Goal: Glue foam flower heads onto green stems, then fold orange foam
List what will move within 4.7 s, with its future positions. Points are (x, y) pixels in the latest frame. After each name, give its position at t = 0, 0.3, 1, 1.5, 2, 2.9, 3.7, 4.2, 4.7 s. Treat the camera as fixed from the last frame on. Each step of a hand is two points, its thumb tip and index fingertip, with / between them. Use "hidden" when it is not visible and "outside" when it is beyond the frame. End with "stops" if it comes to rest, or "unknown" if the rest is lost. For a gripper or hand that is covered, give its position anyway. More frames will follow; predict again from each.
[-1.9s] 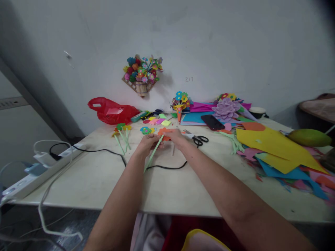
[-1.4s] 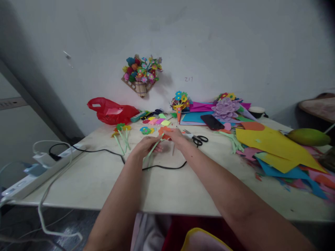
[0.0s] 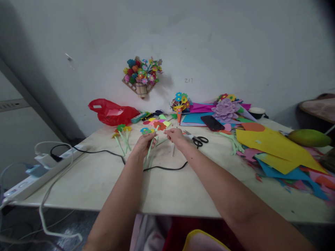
orange foam flower head: (160, 125) (153, 122) (157, 123) (161, 127) (159, 130) (164, 145) (141, 108) hidden hidden
light green stem: (150, 148) (148, 147) (151, 148) (153, 153) (154, 154) (158, 150) (144, 124) hidden hidden
left hand: (156, 133)/(156, 135) (153, 131)/(153, 133) (157, 134)/(155, 135) (161, 136)/(159, 138) (160, 135)/(159, 137) (166, 141)/(163, 144) (146, 131)/(146, 134) unknown
right hand: (165, 131)/(166, 135) (173, 127)/(173, 131) (166, 126)/(166, 124) (167, 128)/(163, 123) (169, 127)/(170, 121) (172, 123)/(173, 127) (162, 131)/(164, 137) (162, 134)/(162, 139) (161, 135)/(161, 141)

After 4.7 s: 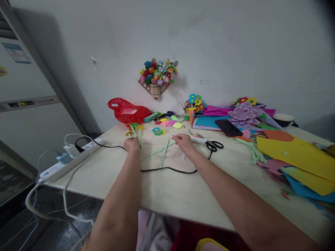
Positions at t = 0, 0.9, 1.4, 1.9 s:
right hand: (173, 136)/(172, 141) (176, 133)/(176, 138) (176, 134)/(177, 134) (182, 135)/(176, 132)

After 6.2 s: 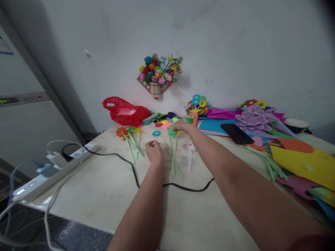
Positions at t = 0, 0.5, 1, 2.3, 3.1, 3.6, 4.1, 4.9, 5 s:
light green stem: hidden hidden hidden hidden (181, 165) (179, 172) (172, 170) stops
blue foam flower head: (157, 134) (157, 134) (155, 133) (173, 149) (177, 150) stops
green foam flower head: (172, 131) (176, 137) stops
yellow foam flower head: (177, 132) (180, 134) (183, 137) stops
right hand: (174, 131)/(174, 131) (166, 129)/(168, 130) (158, 135)/(157, 136) (178, 150)/(175, 149) (192, 134)/(193, 139) (186, 137)/(188, 141) (186, 137)/(183, 139) (184, 143)/(179, 141) (184, 143)/(180, 141)

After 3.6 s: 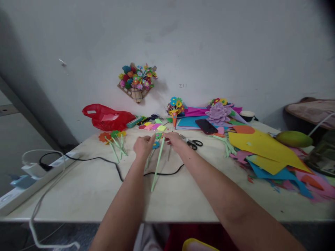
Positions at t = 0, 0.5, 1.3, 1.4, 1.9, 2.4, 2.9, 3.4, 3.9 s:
light green stem: (158, 163) (151, 163) (151, 163) (151, 163) (155, 164) (153, 162) stops
white hot glue gun: (184, 141) (184, 141) (184, 141) (184, 141) (184, 141) (184, 141) (174, 140) (178, 136) (177, 132)
left hand: (156, 136)/(154, 142) (162, 139)/(162, 145) (161, 141)/(161, 143) (161, 141)/(161, 143) (162, 139)/(160, 143) (159, 138)/(158, 140) (156, 139)/(155, 138) stops
right hand: (162, 133)/(164, 136) (162, 133)/(161, 136) (162, 138)/(158, 138) (162, 138)/(158, 138) (160, 138)/(158, 137) (169, 134)/(167, 134) (176, 142)/(178, 139) (178, 137)/(180, 136) (172, 134)/(174, 138)

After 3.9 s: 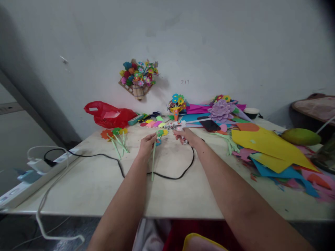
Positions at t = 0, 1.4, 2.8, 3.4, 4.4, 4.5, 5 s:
light green stem: (153, 158) (151, 157) (151, 157) (151, 157) (147, 157) stops
white hot glue gun: (179, 129) (178, 130) (178, 130) (178, 130) (175, 137) (175, 136) (185, 138)
left hand: (159, 135)/(158, 134) (159, 136)/(159, 136) (159, 136)/(159, 137) (159, 136)/(159, 136) (152, 133)/(152, 134) stops
right hand: (173, 131)/(176, 135) (172, 133)/(177, 138) (172, 133)/(178, 137) (172, 133)/(178, 137) (177, 139)/(178, 135) (177, 137)/(179, 133) (162, 148)/(159, 149)

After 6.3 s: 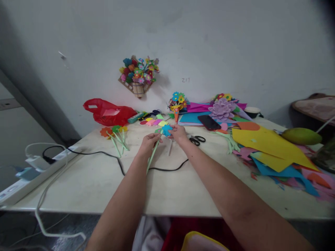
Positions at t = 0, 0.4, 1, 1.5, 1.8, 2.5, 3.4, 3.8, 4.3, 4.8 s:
right hand: (167, 130)/(168, 127) (166, 129)/(167, 127) (165, 130)/(163, 128) (164, 132)/(162, 129) (164, 133)/(161, 130) (167, 134)/(161, 127) (165, 133)/(163, 132) (166, 134)/(162, 132) (167, 134)/(163, 128) (167, 133)/(163, 123)

